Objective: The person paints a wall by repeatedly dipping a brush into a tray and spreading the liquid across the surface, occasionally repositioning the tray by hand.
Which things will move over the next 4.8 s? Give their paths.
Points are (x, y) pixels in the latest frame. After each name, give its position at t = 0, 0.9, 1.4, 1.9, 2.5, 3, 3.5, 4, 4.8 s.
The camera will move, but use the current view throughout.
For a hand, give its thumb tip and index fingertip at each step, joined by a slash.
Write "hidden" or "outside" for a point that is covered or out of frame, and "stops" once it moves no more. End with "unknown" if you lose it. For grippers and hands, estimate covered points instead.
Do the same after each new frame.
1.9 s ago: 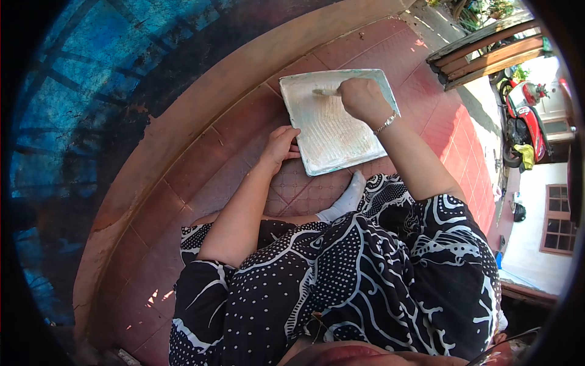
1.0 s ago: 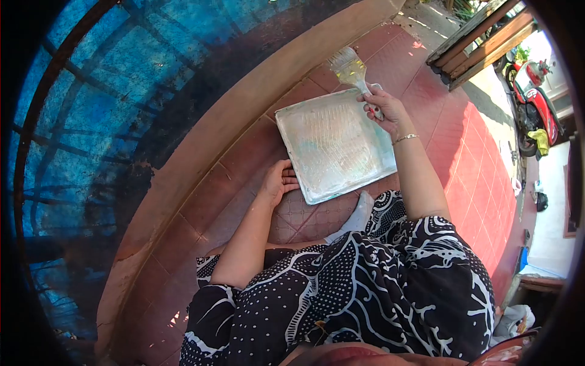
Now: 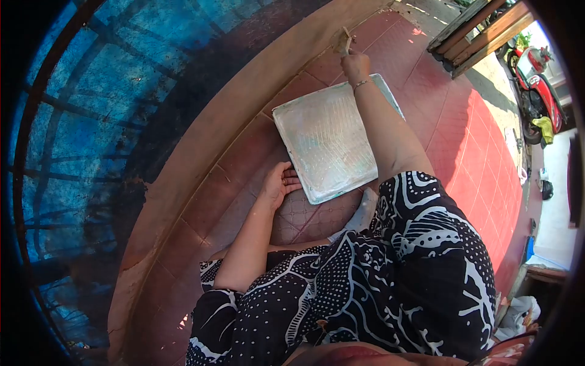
paintbrush with white handle: (346, 46) (317, 40) (331, 60) (292, 82) (347, 42) (328, 47) (257, 133) (351, 37) (190, 211)
right hand: (342, 54)/(345, 45) (318, 56)/(320, 45) (331, 76)/(331, 63) (292, 95)/(290, 92) (347, 46)/(345, 46) (328, 51)/(327, 52) (276, 134)/(272, 130) (350, 37)/(349, 39) (207, 212)/(203, 201)

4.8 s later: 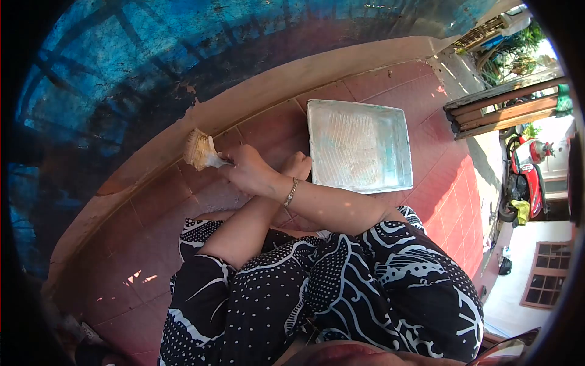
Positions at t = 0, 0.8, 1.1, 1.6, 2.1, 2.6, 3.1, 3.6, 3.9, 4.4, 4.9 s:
paintbrush with white handle: (208, 155) (151, 184) (185, 155) (119, 210) (121, 205) (148, 183) (148, 169) (125, 177) (245, 113) (132, 189) (130, 199)
left hand: (308, 156)/(304, 159) (308, 156)/(302, 160) (315, 156)/(311, 158) (307, 162)/(304, 164) (304, 162)/(301, 163) (305, 155)/(303, 155) (304, 153)/(302, 153) (308, 148)/(306, 147) (312, 142)/(309, 141) (309, 152)/(306, 150) (320, 155)/(317, 152)
right hand: (228, 162)/(224, 151) (171, 196)/(167, 189) (207, 163)/(196, 147) (139, 207)/(131, 195) (147, 210)/(138, 198) (164, 194)/(155, 180) (157, 183)/(150, 167) (136, 181)/(129, 164) (259, 136)/(256, 120) (155, 188)/(149, 179) (149, 196)/(144, 187)

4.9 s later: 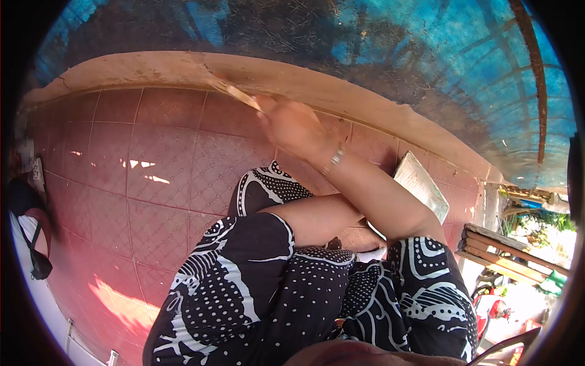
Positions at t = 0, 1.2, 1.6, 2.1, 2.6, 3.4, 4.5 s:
paintbrush with white handle: (239, 95) (311, 107) (223, 83) (316, 116) (367, 118) (262, 79) (372, 124)
right hand: (268, 113)/(264, 99) (323, 131)/(320, 114) (250, 100)/(249, 86) (338, 144)/(338, 128) (374, 140)/(374, 127) (287, 97)/(286, 85) (384, 146)/(385, 134)

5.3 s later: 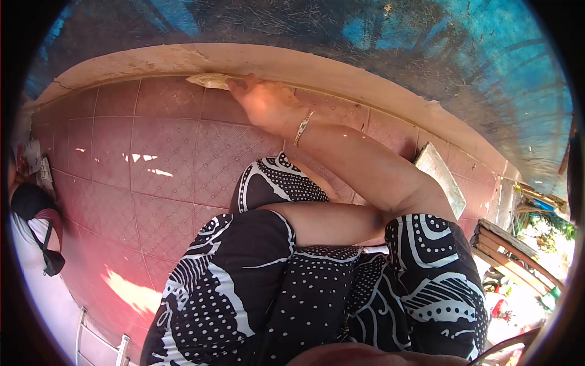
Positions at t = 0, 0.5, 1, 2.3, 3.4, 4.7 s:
paintbrush with white handle: (215, 81) (407, 126) (245, 83) (349, 105) (456, 150) (466, 164)
left hand: (390, 232)/(393, 227) (390, 238)/(393, 230) (398, 230)/(399, 224) (392, 225)/(393, 220) (386, 233)/(384, 222) (175, 140)/(157, 140)
right hand: (256, 104)/(233, 78) (421, 151)/(415, 131) (288, 109)/(267, 83) (378, 127)/(366, 109) (453, 153)/(453, 154) (464, 168)/(463, 168)

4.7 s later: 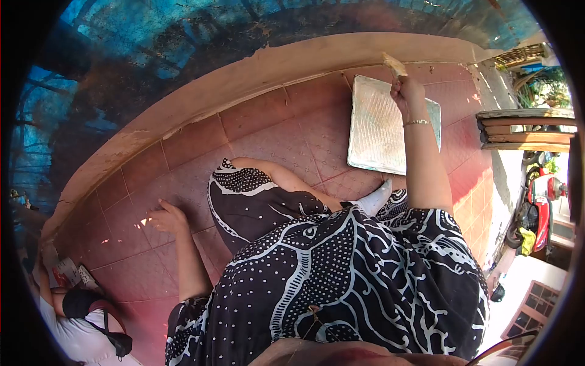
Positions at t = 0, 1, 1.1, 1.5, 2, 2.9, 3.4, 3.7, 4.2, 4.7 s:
paintbrush with white handle: (396, 68) (201, 123) (199, 126) (162, 158) (175, 138) (307, 79) (123, 161) (152, 139) (371, 64) (378, 57)
left hand: (161, 195)/(150, 201) (162, 196)/(148, 214) (162, 196)/(148, 214) unknown
right hand: (397, 72)/(395, 73) (212, 130)/(210, 131) (214, 133)/(211, 131) (193, 163)/(181, 150) (194, 145)/(192, 136) (322, 80)/(325, 80) (142, 166)/(140, 158) (180, 138)/(168, 129) (386, 78)/(386, 68) (368, 69)/(371, 65)

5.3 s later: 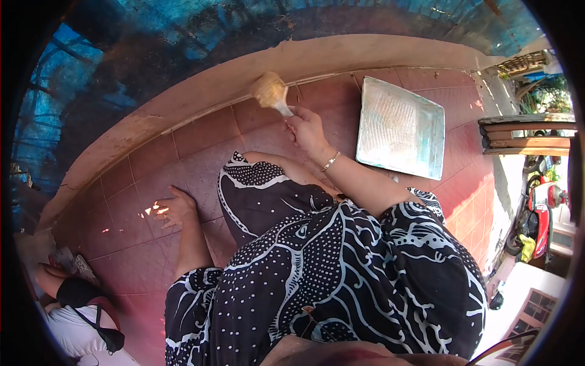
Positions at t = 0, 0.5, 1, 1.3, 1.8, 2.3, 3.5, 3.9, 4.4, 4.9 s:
paintbrush with white handle: (276, 98) (334, 80) (348, 78) (335, 78) (325, 79) (310, 84) (344, 77) (344, 77) (429, 131) (438, 155)
right hand: (286, 115)/(283, 108) (339, 91)/(340, 94) (353, 89)/(356, 91) (345, 85)/(349, 87) (337, 86)/(338, 89) (318, 94)/(319, 97) (349, 89)/(347, 91) (349, 87)/(346, 88) (438, 154)/(432, 140) (449, 156)/(448, 149)

